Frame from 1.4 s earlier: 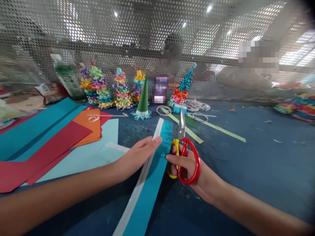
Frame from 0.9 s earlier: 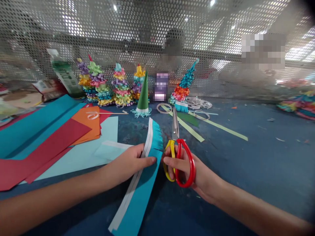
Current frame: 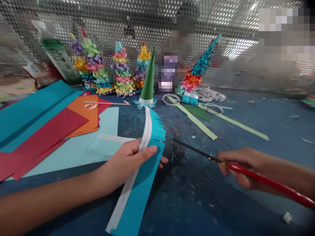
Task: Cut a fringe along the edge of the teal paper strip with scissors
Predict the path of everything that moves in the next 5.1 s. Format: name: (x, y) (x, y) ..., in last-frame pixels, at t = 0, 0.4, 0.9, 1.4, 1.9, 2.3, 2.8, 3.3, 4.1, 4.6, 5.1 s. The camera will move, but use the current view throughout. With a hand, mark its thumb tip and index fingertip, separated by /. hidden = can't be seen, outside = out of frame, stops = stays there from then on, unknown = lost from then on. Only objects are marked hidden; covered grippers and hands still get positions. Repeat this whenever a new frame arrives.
scissors with red and yellow handles: (227, 165) (214, 175) (214, 176) (213, 175) (212, 179) (211, 179) (209, 179) (211, 180) (209, 179) (207, 179) (206, 179)
left hand: (162, 145)/(161, 154) (160, 146)/(162, 157) (161, 149)/(163, 158) (160, 148)/(162, 160) (161, 148)/(162, 163) (162, 151)/(162, 166) (164, 151)/(163, 165) (165, 152)/(162, 167) (161, 149)/(161, 164) (163, 157)/(164, 173) (164, 156)/(163, 172)
right hand: (220, 180)/(230, 182) (213, 194)/(215, 195) (209, 196)/(216, 196) (207, 196)/(217, 195) (208, 198)/(215, 195) (210, 192)/(213, 194) (205, 197)/(214, 190) (201, 207)/(214, 195) (204, 191)/(212, 196) (209, 196)/(211, 196) (202, 203)/(212, 195)

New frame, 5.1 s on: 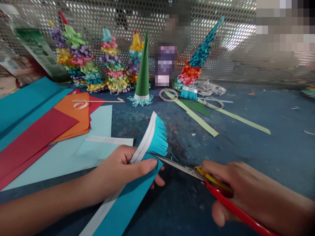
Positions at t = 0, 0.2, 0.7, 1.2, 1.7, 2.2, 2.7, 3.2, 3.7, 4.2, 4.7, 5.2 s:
teal paper strip with white taped edge: (138, 182) (137, 181) (135, 176) (136, 177) (136, 176) (136, 177) (137, 181) (137, 182) (135, 176) (137, 174) (135, 174) (136, 178)
scissors with red and yellow handles: (207, 180) (207, 179) (214, 184) (210, 182) (210, 182) (208, 182) (208, 182) (206, 182) (210, 181) (208, 180) stops
left hand: (162, 160)/(161, 178) (163, 159)/(161, 177) (158, 156)/(157, 169) (159, 156)/(158, 168) (158, 153)/(157, 167) (163, 158)/(156, 174) (162, 165)/(156, 179) (164, 168)/(158, 178) (159, 152)/(154, 169) (158, 152)/(156, 169) (158, 152)/(154, 170) (158, 158)/(156, 179)
right hand: (203, 207)/(215, 198) (203, 194)/(213, 198) (222, 213)/(222, 204) (203, 204)/(216, 204) (209, 204)/(216, 203) (205, 207)/(213, 203) (207, 199)/(212, 203) (208, 193)/(214, 200) (207, 212)/(224, 200) (205, 198)/(216, 200) (210, 195)/(215, 200) (205, 194)/(213, 201)

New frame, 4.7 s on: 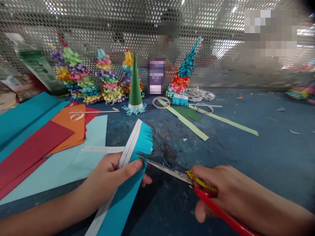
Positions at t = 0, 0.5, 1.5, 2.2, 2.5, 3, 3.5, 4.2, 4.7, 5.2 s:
teal paper strip with white taped edge: (126, 182) (127, 186) (127, 189) (127, 189) (124, 184) (123, 181) (125, 181) (127, 186) (127, 191) (128, 192)
scissors with red and yellow handles: (196, 184) (196, 186) (197, 187) (201, 189) (200, 187) (201, 185) (199, 185) (199, 187) stops
left hand: (148, 159)/(145, 177) (149, 165)/(147, 186) (150, 168)/(146, 194) (149, 168)/(146, 191) (145, 160)/(143, 181) (144, 155)/(143, 175) (145, 159)/(144, 180) (149, 166)/(146, 184) (150, 170)/(146, 195) (150, 170)/(147, 196)
right hand: (201, 200)/(204, 204) (195, 199)/(202, 205) (196, 206)/(207, 208) (199, 211)/(210, 211) (198, 220)/(210, 210) (193, 222)/(209, 205) (199, 203)/(206, 206) (200, 203)/(205, 206) (206, 214)/(208, 208) (204, 201)/(204, 208)

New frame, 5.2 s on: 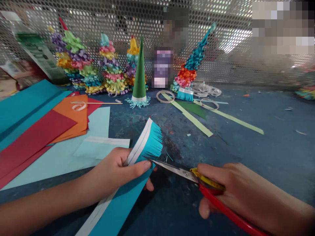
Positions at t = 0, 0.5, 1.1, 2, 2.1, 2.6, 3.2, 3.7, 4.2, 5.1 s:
teal paper strip with white taped edge: (131, 182) (132, 183) (128, 172) (129, 175) (130, 178) (131, 181) (131, 184) (131, 186) (130, 180) (131, 183)
left hand: (155, 163)/(150, 187) (155, 162)/(149, 187) (150, 150)/(147, 170) (154, 156)/(148, 174) (155, 158)/(148, 177) (154, 161)/(149, 186) (155, 165)/(148, 189) (155, 168)/(152, 189) (154, 160)/(153, 176) (155, 164)/(152, 185)
right hand: (206, 194)/(206, 201) (199, 196)/(206, 204) (202, 216)/(213, 204) (203, 209)/(210, 205) (201, 215)/(208, 206) (207, 208)/(210, 207) (209, 201)/(207, 203) (206, 202)/(206, 205) (215, 216)/(211, 202) (207, 209)/(207, 206)

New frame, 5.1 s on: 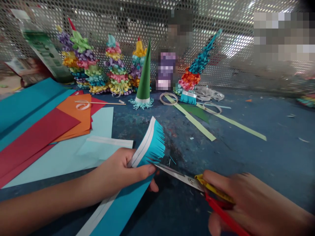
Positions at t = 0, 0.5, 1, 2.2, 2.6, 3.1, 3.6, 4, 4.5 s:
left hand: (160, 167)/(156, 188) (159, 169)/(154, 189) (160, 171)/(155, 190) (157, 164)/(155, 180) (156, 164)/(156, 181) (157, 171)/(156, 189) (159, 172)/(157, 192) (159, 172)/(155, 194) (161, 171)/(153, 191)
right hand: (210, 215)/(211, 212) (211, 219)/(213, 214) (208, 217)/(210, 214) (210, 227)/(214, 213) (213, 215)/(210, 212) (212, 221)/(211, 212) (211, 222)/(209, 209) (206, 214)/(205, 214) (206, 210)/(208, 212)

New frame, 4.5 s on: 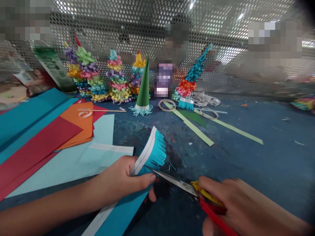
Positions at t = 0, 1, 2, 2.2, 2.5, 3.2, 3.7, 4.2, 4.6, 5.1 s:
teal paper strip with white taped edge: (136, 193) (129, 173) (130, 176) (130, 175) (129, 174) (130, 175) (131, 175) (129, 175) (130, 177) (130, 179)
scissors with red and yellow handles: (201, 195) (192, 167) (192, 174) stops
left hand: (161, 177)/(154, 197) (156, 154)/(148, 161) (154, 159)/(147, 171) (155, 159)/(146, 170) (152, 156)/(146, 173) (151, 155)/(146, 173) (151, 157)/(146, 173) (153, 159)/(144, 172) (153, 161)/(145, 170) (151, 159)/(147, 170)
right hand: (207, 216)/(209, 218) (187, 190)/(199, 175) (184, 190)/(194, 186) (185, 193)/(196, 186) (188, 203)/(199, 189) (190, 196)/(193, 191) (197, 184)/(196, 184) (191, 196)/(195, 186) (194, 187)/(195, 188) (195, 202)/(194, 186)

